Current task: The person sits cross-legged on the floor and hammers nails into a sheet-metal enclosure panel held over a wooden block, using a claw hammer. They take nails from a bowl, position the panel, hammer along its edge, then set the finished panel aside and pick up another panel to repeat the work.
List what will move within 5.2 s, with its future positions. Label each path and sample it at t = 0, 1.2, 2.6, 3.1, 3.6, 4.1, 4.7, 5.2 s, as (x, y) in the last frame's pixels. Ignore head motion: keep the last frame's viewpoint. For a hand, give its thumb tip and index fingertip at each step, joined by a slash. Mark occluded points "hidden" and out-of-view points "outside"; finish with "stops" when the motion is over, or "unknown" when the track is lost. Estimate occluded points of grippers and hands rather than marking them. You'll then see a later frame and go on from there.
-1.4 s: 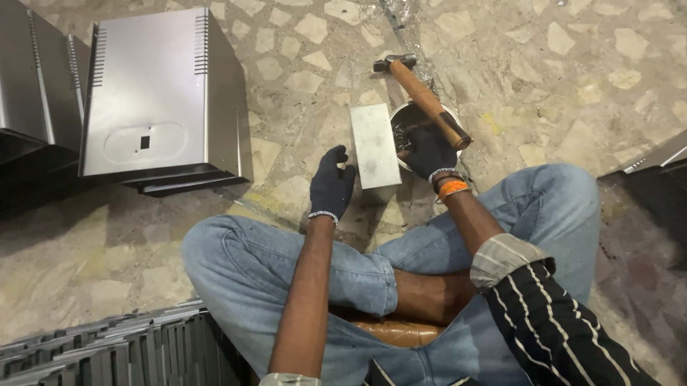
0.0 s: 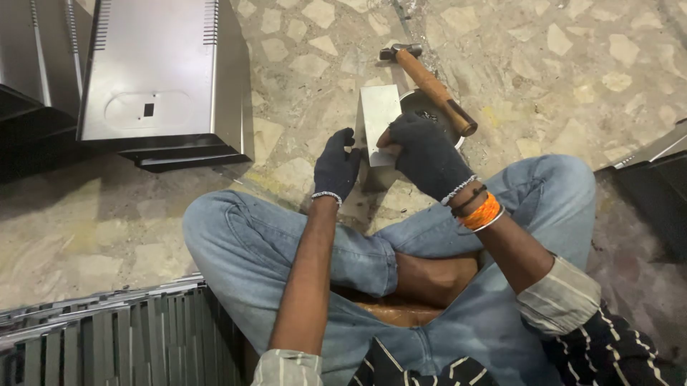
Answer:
vented sheet-metal enclosure panel: hidden hidden outside outside outside (573, 88) (400, 106) (380, 109)
small metal nail: hidden (384, 128) (403, 132) (403, 132) (403, 132) hidden hidden hidden
left hand: (358, 150)/(349, 130) (354, 144)/(350, 127) (505, 115)/(514, 102) outside (622, 143)/(625, 138) (401, 132)/(408, 119) (323, 139)/(318, 111) (323, 159)/(315, 125)
right hand: (389, 150)/(385, 147) (398, 128)/(394, 123) (582, 132)/(576, 140) outside outside (528, 239)/(560, 195) (463, 173)/(471, 133) (441, 182)/(449, 145)

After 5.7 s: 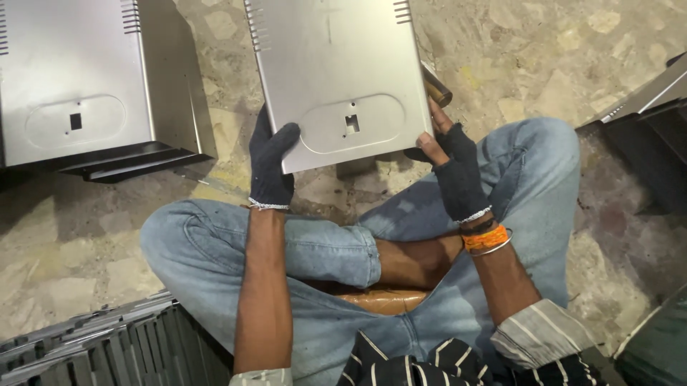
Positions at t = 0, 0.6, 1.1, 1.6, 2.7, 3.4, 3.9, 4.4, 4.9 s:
wooden-handled hammer: (433, 83) (433, 83) (433, 83) (433, 83) (434, 83) (425, 28) (414, 151) (405, 129) (396, 160)
vented sheet-metal enclosure panel: (338, 66) (343, 65) (341, 63) (338, 64) (338, 59) (333, 57) (316, 63) stops
right hand: (423, 138)/(429, 99) (425, 135)/(430, 98) (428, 131)/(431, 96) (427, 127)/(428, 91) (445, 108)/(441, 100) (436, 81)/(438, 72) (394, 171)/(411, 147) (394, 168)/(414, 135) (392, 167)/(412, 143)

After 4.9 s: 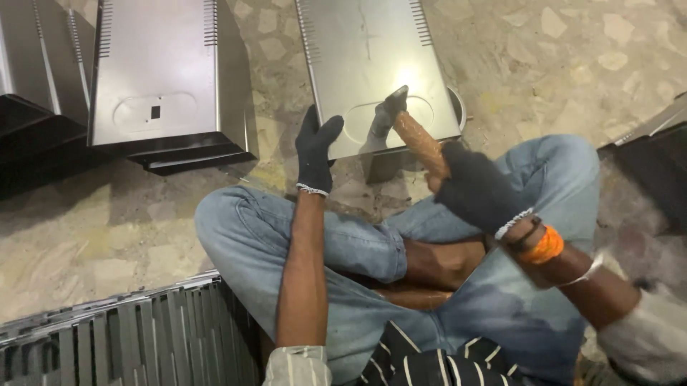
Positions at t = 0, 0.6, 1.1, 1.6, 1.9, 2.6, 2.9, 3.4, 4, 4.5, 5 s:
wooden-handled hammer: (435, 159) (436, 165) (437, 152) (543, 124) (451, 142) (458, 118) (502, 113) (436, 63) (443, 80) stops
vented sheet-metal enclosure panel: (372, 62) (377, 65) (374, 66) (376, 64) (371, 71) (375, 61) (379, 76) (373, 77) (376, 76) (338, 44) (251, 74)
left hand: (339, 120)/(332, 99) (340, 119)/(332, 98) (338, 120)/(333, 99) (338, 120)/(330, 98) (339, 121)/(332, 99) (338, 119)/(331, 98) (331, 124)/(333, 109) (332, 129)/(328, 106) (332, 126)/(332, 105) (324, 128)/(322, 104) (316, 143)/(320, 126)
right hand: (431, 164)/(451, 143) (442, 168)/(465, 141) (427, 165)/(453, 149) (488, 91)/(506, 73) (442, 148)/(458, 129) (439, 138)/(463, 123) (475, 98)/(485, 104) (431, 85)/(440, 69) (440, 83)/(438, 81) (394, 81)/(412, 10) (319, 128)/(335, 89)

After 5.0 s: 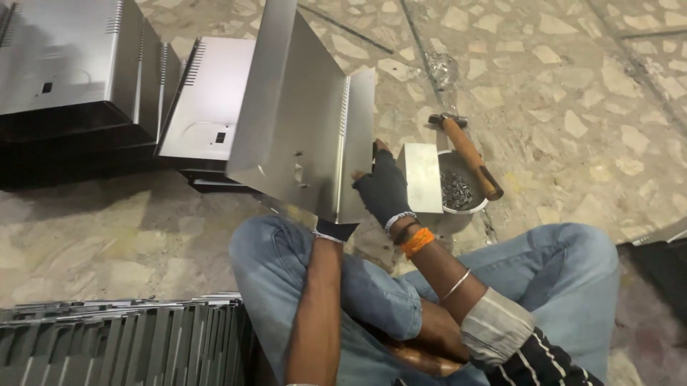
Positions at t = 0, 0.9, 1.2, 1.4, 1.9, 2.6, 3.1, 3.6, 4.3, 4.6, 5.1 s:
vented sheet-metal enclosure panel: (301, 118) (218, 61) (220, 99) (217, 97) (218, 95) (227, 93) stops
small metal nail: (302, 184) (223, 114) (223, 144) (219, 142) (216, 142) (230, 138) stops
small metal nail: (298, 153) (212, 85) (215, 127) (210, 124) (209, 123) (224, 120) stops
left hand: (345, 185)/(351, 171) (218, 171)/(198, 169) (226, 168)/(226, 152) (239, 166)/(234, 152) (236, 157)/(219, 151) (303, 151)/(267, 139) (374, 173)/(364, 148) (396, 200)/(390, 172) stops
right hand: (355, 173)/(375, 143) (290, 88)/(298, 61) (255, 116)/(264, 105) (254, 114)/(261, 99) (251, 120)/(255, 103) (373, 137)/(377, 115) (458, 196)/(457, 187) (447, 197)/(461, 174) (454, 190)/(455, 185) (454, 191)/(455, 188) (448, 194)/(450, 192)

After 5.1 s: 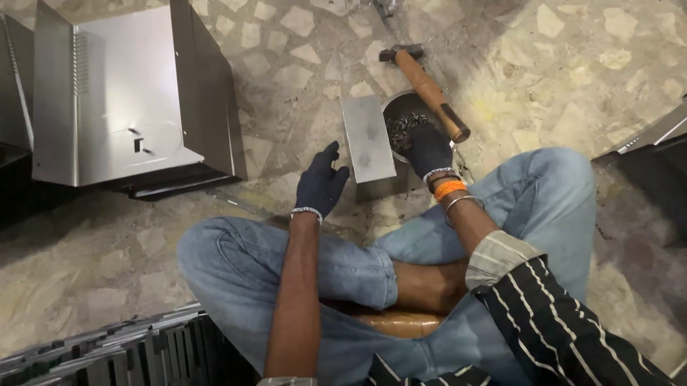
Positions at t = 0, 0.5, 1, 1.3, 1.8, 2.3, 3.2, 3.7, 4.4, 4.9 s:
vented sheet-metal enclosure panel: (657, 129) (657, 129) (657, 129) (657, 129) (657, 129) (657, 129) (657, 129) (657, 129) outside outside
left hand: (345, 171)/(335, 143) (342, 172)/(330, 132) (369, 177)/(323, 119) (367, 175)/(322, 121) (365, 174)/(325, 121) (368, 180)/(327, 120) (371, 182)/(329, 122) (337, 173)/(318, 125) (617, 223)/(639, 185) (519, 150)/(519, 133)
right hand: (406, 145)/(408, 142) (389, 116)/(394, 115) (356, 165)/(357, 162) (355, 164)/(358, 160) (352, 170)/(352, 166) (375, 146)/(377, 141) (363, 134)/(360, 117) (481, 140)/(484, 133) (684, 76)/outside (621, 122)/(652, 99)

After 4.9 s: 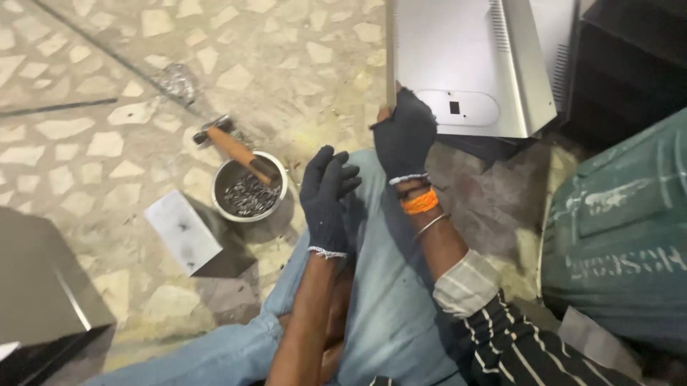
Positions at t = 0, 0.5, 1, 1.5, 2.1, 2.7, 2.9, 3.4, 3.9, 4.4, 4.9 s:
vented sheet-metal enclosure panel: (456, 56) (216, 123) (74, 234) (118, 238) (121, 244) (126, 241) (125, 238) (121, 234) stops
left hand: (332, 166)/(329, 151) (223, 177)/(227, 163) (69, 268)/(69, 240) (127, 289)/(119, 261) (131, 290)/(119, 262) (135, 286)/(123, 261) (133, 285)/(124, 259) (131, 281)/(125, 258) (136, 278)/(127, 254) stops
right hand: (385, 112)/(392, 87) (360, 91)/(331, 82) (214, 199)/(206, 162) (241, 226)/(243, 198) (234, 229)/(235, 198) (236, 227)/(239, 196) (235, 225)/(238, 194) (232, 221)/(233, 192) stops

